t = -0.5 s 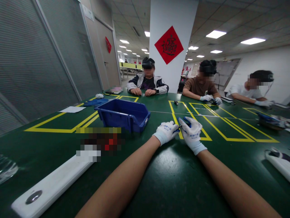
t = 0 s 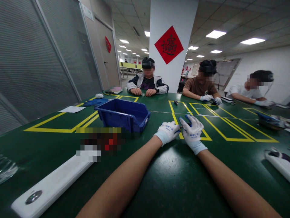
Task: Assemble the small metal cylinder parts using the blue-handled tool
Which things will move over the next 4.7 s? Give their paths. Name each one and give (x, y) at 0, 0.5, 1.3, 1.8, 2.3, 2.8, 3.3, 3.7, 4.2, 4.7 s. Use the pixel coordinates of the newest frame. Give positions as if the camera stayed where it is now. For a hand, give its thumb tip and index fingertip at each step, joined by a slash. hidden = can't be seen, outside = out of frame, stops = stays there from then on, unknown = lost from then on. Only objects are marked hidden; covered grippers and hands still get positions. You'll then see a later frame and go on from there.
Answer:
metal cylinder with shaft: (178, 130) (175, 131) (174, 131) (174, 131) (174, 130) (174, 130) (174, 130) (173, 131) (171, 128) (171, 126)
left hand: (180, 133)/(178, 128) (178, 133)/(175, 126) (177, 135)/(174, 128) (177, 134)/(172, 130) (175, 136)/(172, 131) (175, 135)/(172, 132) (176, 135)/(172, 130) (176, 134)/(171, 130) (173, 130)/(170, 127) (174, 128)/(170, 126)
right hand: (185, 127)/(180, 119) (178, 131)/(173, 124) (180, 131)/(175, 125) (180, 132)/(175, 123) (180, 129)/(179, 122) (180, 129)/(176, 123) (179, 129)/(175, 123) (176, 130)/(172, 124) (175, 131)/(173, 123) (177, 129)/(179, 126)

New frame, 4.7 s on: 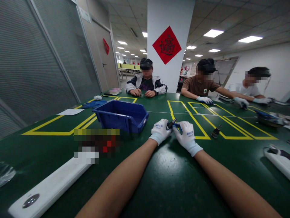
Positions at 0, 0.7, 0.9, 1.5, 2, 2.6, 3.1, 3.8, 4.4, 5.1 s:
metal cylinder with shaft: (169, 126) (170, 130) (170, 130) (170, 130) (171, 130) (170, 129) (171, 125) (165, 111) stops
black housing with metal tip: (173, 123) (173, 126) (174, 127) (174, 125) (174, 125) (173, 125) (172, 122) (168, 112) (166, 108) (169, 109)
left hand: (172, 128)/(168, 125) (174, 134)/(171, 127) (174, 135)/(171, 128) (175, 134)/(171, 129) (176, 135)/(169, 129) (169, 122)/(169, 115) (167, 122)/(164, 123) (165, 120)/(162, 117) (164, 112)/(161, 111) (164, 111)/(164, 110)
right hand: (175, 128)/(177, 126) (173, 130)/(175, 125) (172, 130)/(174, 124) (172, 129)/(173, 122) (173, 127)/(175, 123) (171, 131)/(172, 124) (170, 125)/(172, 120) (166, 114)/(169, 111) (165, 109)/(167, 108) (168, 106)/(168, 110)

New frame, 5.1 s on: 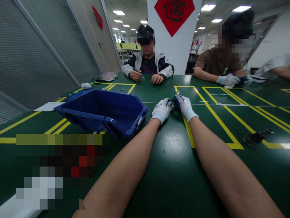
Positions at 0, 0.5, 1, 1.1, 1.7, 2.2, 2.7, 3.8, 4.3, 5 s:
metal cylinder with shaft: (173, 105) (176, 134) outside outside outside outside outside (177, 152) (178, 153) (166, 110)
black housing with metal tip: (177, 99) (178, 112) (204, 118) (202, 118) (198, 119) (199, 118) (198, 118) (180, 121) (179, 123) (169, 105)
left hand: (170, 103)/(169, 101) (175, 119)/(174, 117) (177, 125)/(177, 115) (179, 122)/(175, 113) (177, 115)/(176, 110) (182, 120)/(186, 113) (183, 121)/(188, 112) (183, 139)/(177, 128) (176, 134)/(168, 118) (170, 115)/(163, 108)
right hand: (176, 95)/(175, 101) (177, 110)/(176, 110) (199, 118)/(198, 116) (196, 119)/(195, 117) (205, 113)/(197, 114) (208, 112)/(195, 115) (206, 112)/(195, 115) (180, 125)/(179, 118) (175, 129)/(176, 123) (167, 109)/(170, 106)

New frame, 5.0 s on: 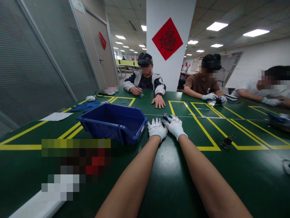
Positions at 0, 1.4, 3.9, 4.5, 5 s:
metal cylinder with shaft: (164, 121) (165, 111) (165, 114) (167, 117) (167, 117)
black housing with metal tip: (165, 117) (166, 108) (166, 111) (168, 113) (168, 113)
left hand: (166, 125)/(161, 119) (165, 111)/(163, 109) (171, 120)/(168, 120) (146, 113)/(140, 110) unknown
right hand: (164, 120)/(166, 118) (164, 109)/(164, 109) (182, 121)/(186, 115) (237, 133)/(252, 135) (219, 134)/(225, 135)

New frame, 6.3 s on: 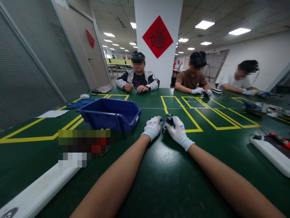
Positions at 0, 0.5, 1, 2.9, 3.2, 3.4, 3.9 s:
black housing with metal tip: (169, 120) (217, 118) (219, 121) (222, 122) stops
right hand: (167, 123)/(168, 120) (212, 117)/(218, 115) (215, 122)/(220, 119) (218, 122)/(224, 119) (216, 122)/(223, 119) (215, 122)/(222, 120) (217, 122)/(226, 119)

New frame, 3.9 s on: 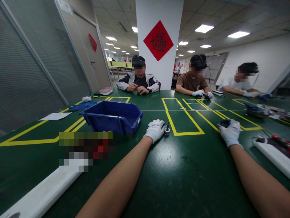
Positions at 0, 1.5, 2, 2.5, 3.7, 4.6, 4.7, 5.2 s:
left hand: (166, 126)/(163, 126) (166, 126)/(163, 125) (166, 126)/(163, 125) (162, 118)/(162, 119) (176, 127)/(173, 124) (168, 119)/(170, 114) (168, 119)/(169, 114) (174, 124)/(175, 123)

